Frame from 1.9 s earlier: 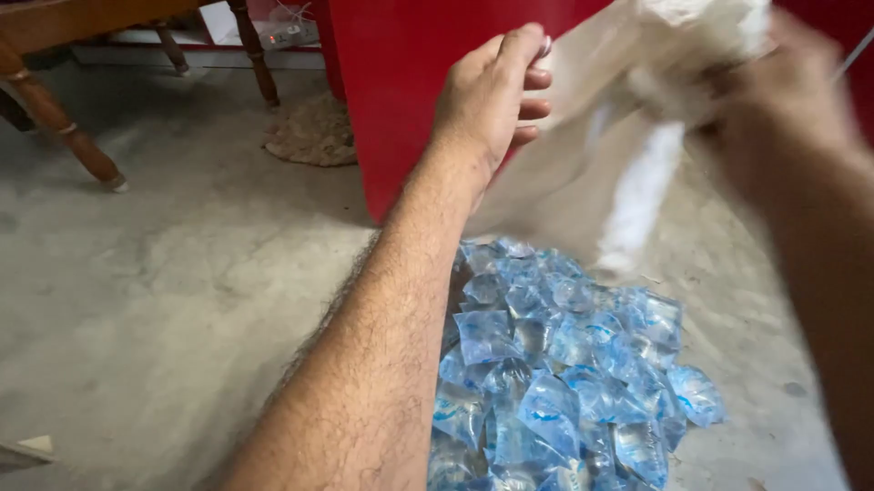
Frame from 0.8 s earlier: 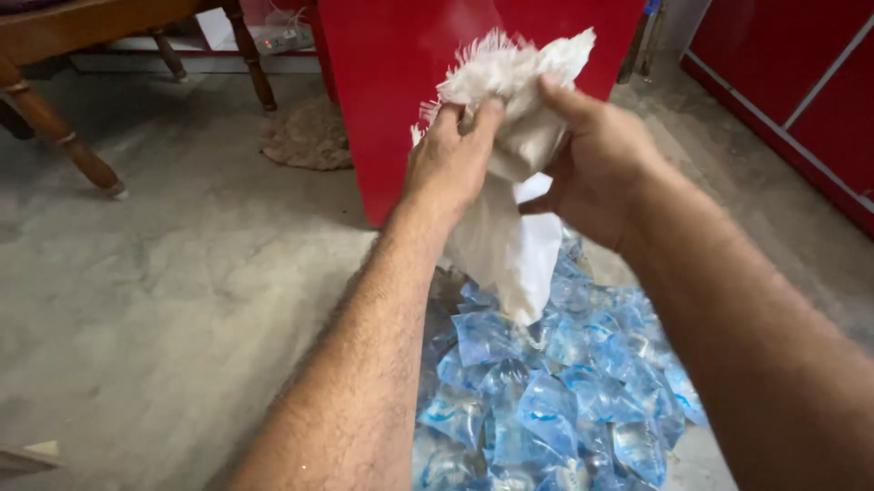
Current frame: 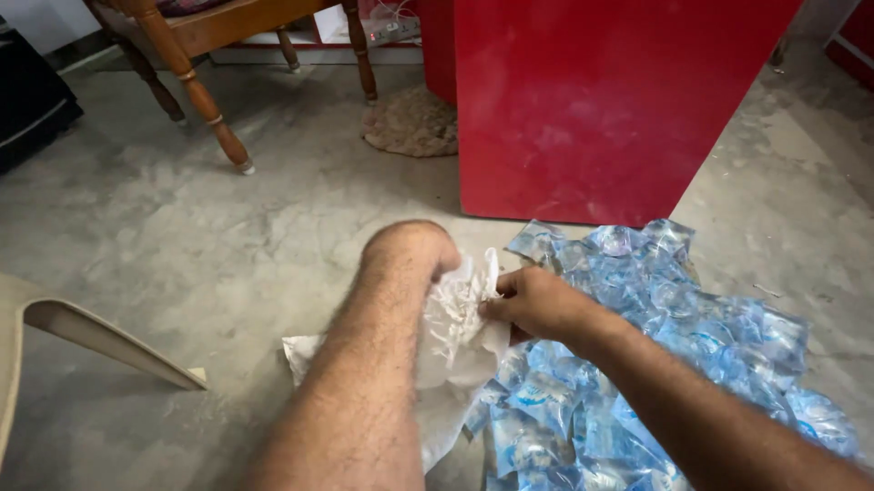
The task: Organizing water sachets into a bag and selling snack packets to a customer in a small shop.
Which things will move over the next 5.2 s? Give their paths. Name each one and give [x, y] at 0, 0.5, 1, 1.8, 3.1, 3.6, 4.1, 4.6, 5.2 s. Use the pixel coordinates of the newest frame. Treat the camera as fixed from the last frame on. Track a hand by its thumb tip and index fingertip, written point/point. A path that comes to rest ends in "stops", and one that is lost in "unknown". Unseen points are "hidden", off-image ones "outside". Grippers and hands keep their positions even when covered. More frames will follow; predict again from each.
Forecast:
white woven sack with frayed edge: [451, 348] [463, 353] [431, 390] [403, 421] [305, 444] outside outside hidden hidden
left hand: [452, 264]/[432, 268] [510, 295]/[493, 306] [431, 367]/[422, 378] [339, 436]/[360, 423] [280, 467]/[295, 429] outside/[197, 484] outside outside unknown
right hand: [482, 310]/[487, 318] [506, 328]/[496, 327] [509, 377]/[506, 368] [509, 358]/[503, 360] outside/[342, 391] outside/[261, 483] outside outside unknown

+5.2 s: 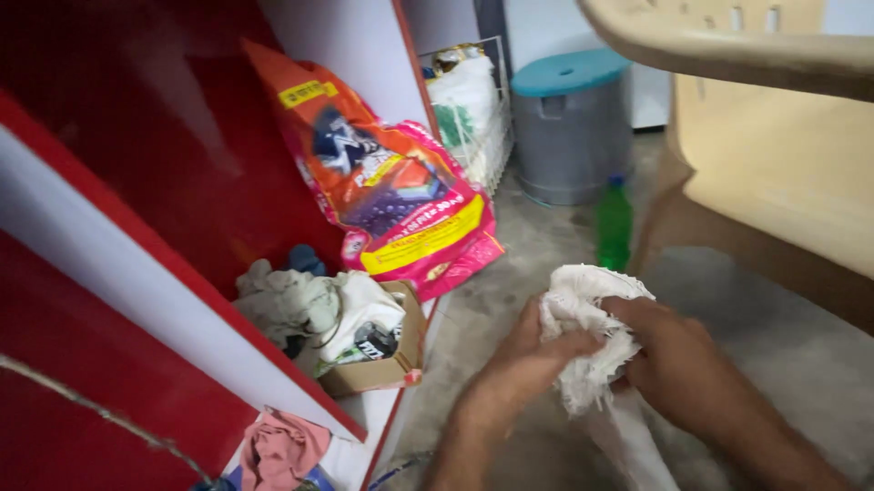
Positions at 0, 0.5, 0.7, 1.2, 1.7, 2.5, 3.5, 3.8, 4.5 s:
white woven sack with frayed edge: [598, 348] [444, 358] [445, 356] [468, 297] [490, 346] [490, 346] [490, 346] [490, 346] hidden
white woven sack: [362, 311] [362, 311] [362, 311] [362, 311] [361, 294] [385, 239] [703, 461] outside outside
left hand: [585, 338]/[562, 294] [453, 325]/[453, 304] [462, 319]/[453, 295] [459, 299]/[423, 289] [419, 317]/[404, 304] [441, 209]/[438, 181] outside outside outside
right hand: [615, 354]/[592, 309] [470, 375]/[474, 303] [473, 344]/[469, 300] [492, 311]/[495, 280] [453, 320]/[459, 282] [474, 195]/[449, 210] [675, 397]/[663, 378] outside outside

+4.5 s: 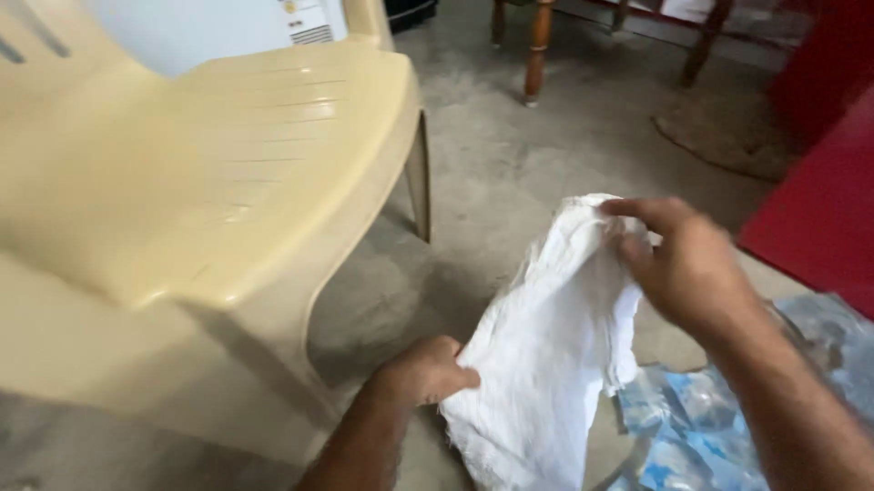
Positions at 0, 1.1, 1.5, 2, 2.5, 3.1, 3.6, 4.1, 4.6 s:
white woven sack: [546, 348] [577, 400] [488, 387] [528, 386] [570, 388] [547, 388] [531, 390] [550, 433] [573, 462]
left hand: [484, 386]/[471, 367] [552, 295]/[541, 276] [476, 276]/[472, 276] [528, 276]/[501, 288] [465, 290]/[495, 293] [494, 332]/[489, 309] [498, 306]/[509, 279] [510, 353]/[537, 344] [499, 374]/[492, 378]
right hand: [622, 248]/[616, 235] [596, 288]/[616, 267] [584, 314]/[589, 317] [597, 313]/[582, 312] [648, 303]/[623, 332] [625, 334]/[638, 301] [573, 393]/[581, 367] [594, 413]/[586, 391] [586, 390]/[594, 378]

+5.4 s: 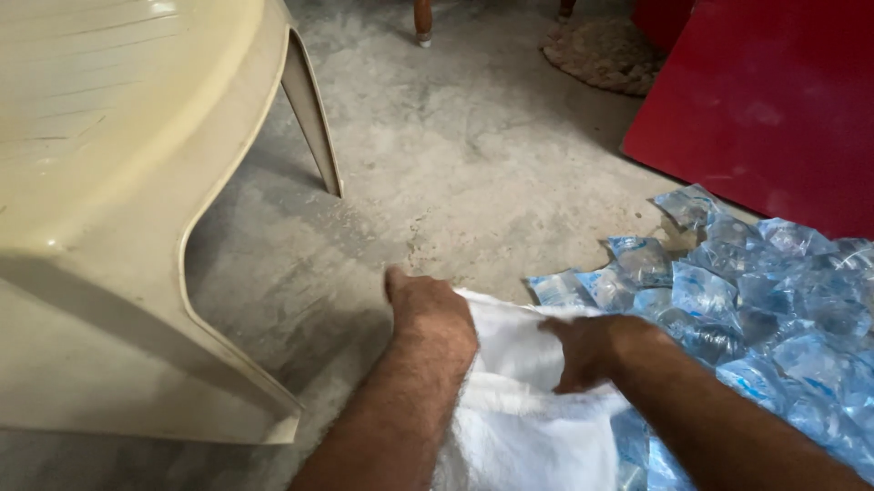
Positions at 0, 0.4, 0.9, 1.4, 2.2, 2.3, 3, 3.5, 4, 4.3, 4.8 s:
white woven sack: [526, 396] [478, 372] [492, 371] [498, 318] [502, 366] [506, 369] [497, 373] [481, 364] [486, 368] [489, 365] [481, 377]
clear blue water sachet: hidden hidden hidden hidden hidden [590, 412] [543, 316] [471, 323] [471, 323] [471, 323] hidden
clear blue water sachet: hidden hidden hidden hidden hidden hidden [598, 369] [598, 369] [598, 369] [589, 367] [484, 318]
left hand: [458, 345]/[444, 329] [402, 361]/[394, 290] [408, 375]/[425, 299] [394, 339]/[386, 267] [431, 320]/[436, 282] [434, 324]/[446, 278] [438, 330]/[454, 274] [420, 322]/[430, 263] [429, 333]/[442, 270] [428, 345]/[443, 271] [429, 335]/[446, 265]
right hand: [561, 384]/[543, 324] [539, 382]/[532, 287] [560, 327]/[509, 275] [517, 295]/[548, 257] [596, 429]/[592, 370] [617, 460]/[585, 372] [534, 284]/[529, 312] [549, 322]/[536, 317] [598, 397]/[581, 327] [594, 387]/[584, 325] [491, 318]/[514, 288]

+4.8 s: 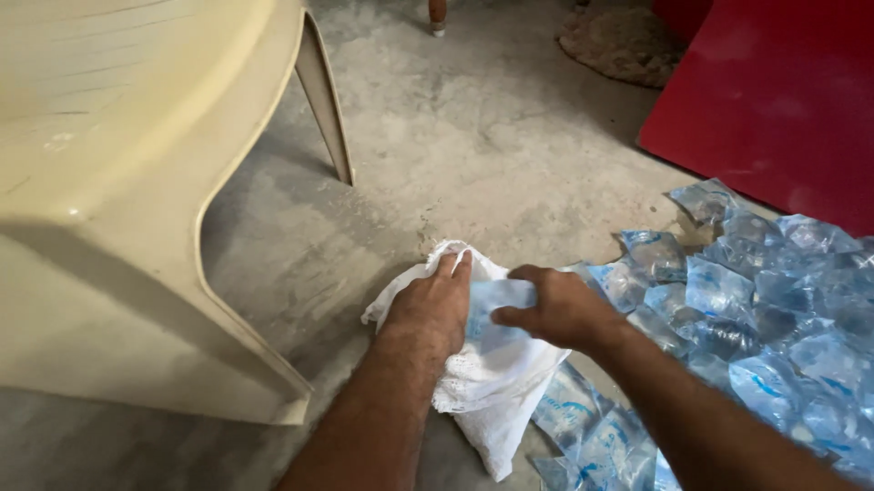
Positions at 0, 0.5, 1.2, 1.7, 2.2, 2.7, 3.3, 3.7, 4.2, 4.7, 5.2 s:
white woven sack: [492, 366] [489, 353] [485, 359] [479, 352] [488, 339] [501, 354] [486, 349] [487, 358] [492, 346] [488, 341] [511, 336]
clear blue water sachet: [497, 306] [479, 310] [479, 310] hidden hidden hidden hidden hidden hidden hidden hidden
clear blue water sachet: [568, 406] [568, 406] [555, 302] [534, 305] [512, 308] [488, 311] stops
left hand: [440, 322]/[458, 252] [438, 322]/[461, 245] [439, 347]/[453, 250] [452, 369]/[438, 248] [418, 337]/[404, 255] [462, 321]/[435, 303] [437, 351]/[466, 291] [443, 347]/[476, 256] [438, 361]/[470, 259] [434, 369]/[424, 273] [493, 381]/[441, 285]
right hand: [502, 307]/[527, 278] [561, 396]/[576, 375] [553, 330]/[581, 284] [498, 296]/[491, 282] [511, 335]/[545, 327] [554, 329]/[542, 279] [535, 373]/[513, 284] [512, 321]/[508, 277] [545, 368]/[544, 260] [525, 380]/[500, 310] [562, 339]/[541, 291]

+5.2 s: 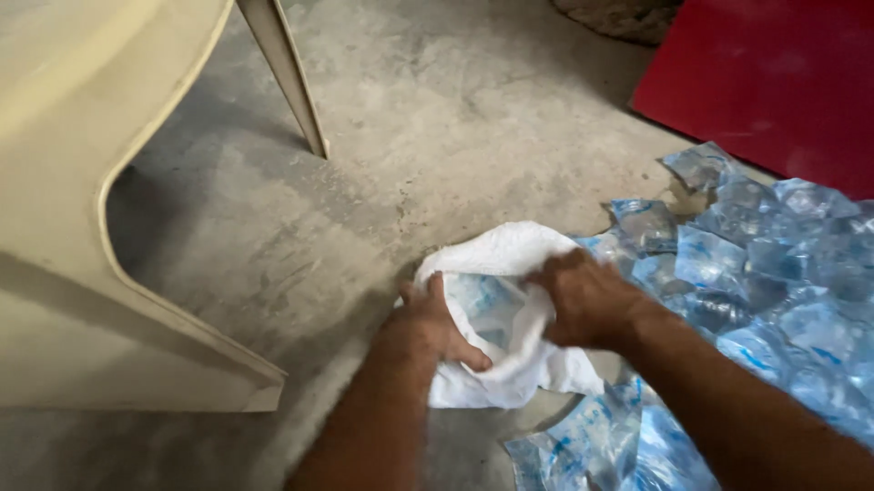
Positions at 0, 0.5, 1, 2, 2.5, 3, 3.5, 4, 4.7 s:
white woven sack: [503, 321] [529, 320] [525, 320] [515, 315] [510, 321] [516, 329] [507, 331] [508, 327] [511, 322]
clear blue water sachet: [587, 434] [587, 434] [587, 434] [614, 418] [574, 254] [504, 180] [487, 300] [478, 291] [478, 291]
clear blue water sachet: [636, 318] [636, 318] [636, 318] [636, 318] [636, 318] [636, 318] [636, 318] [636, 318] [637, 298]
left hand: [483, 368]/[429, 268] [463, 316]/[464, 273] [470, 294]/[457, 289] [449, 299]/[439, 277] [451, 328]/[439, 263] [461, 368]/[437, 265] [452, 318]/[426, 249] [445, 318]/[431, 241] [451, 330]/[432, 247]
right hand: [555, 323]/[534, 272] [594, 394]/[600, 357] [591, 458]/[576, 356] [616, 434]/[613, 387] [574, 254]/[587, 245] [527, 170]/[518, 172] [512, 292]/[537, 276] [637, 313]/[633, 288] [624, 321]/[629, 293]

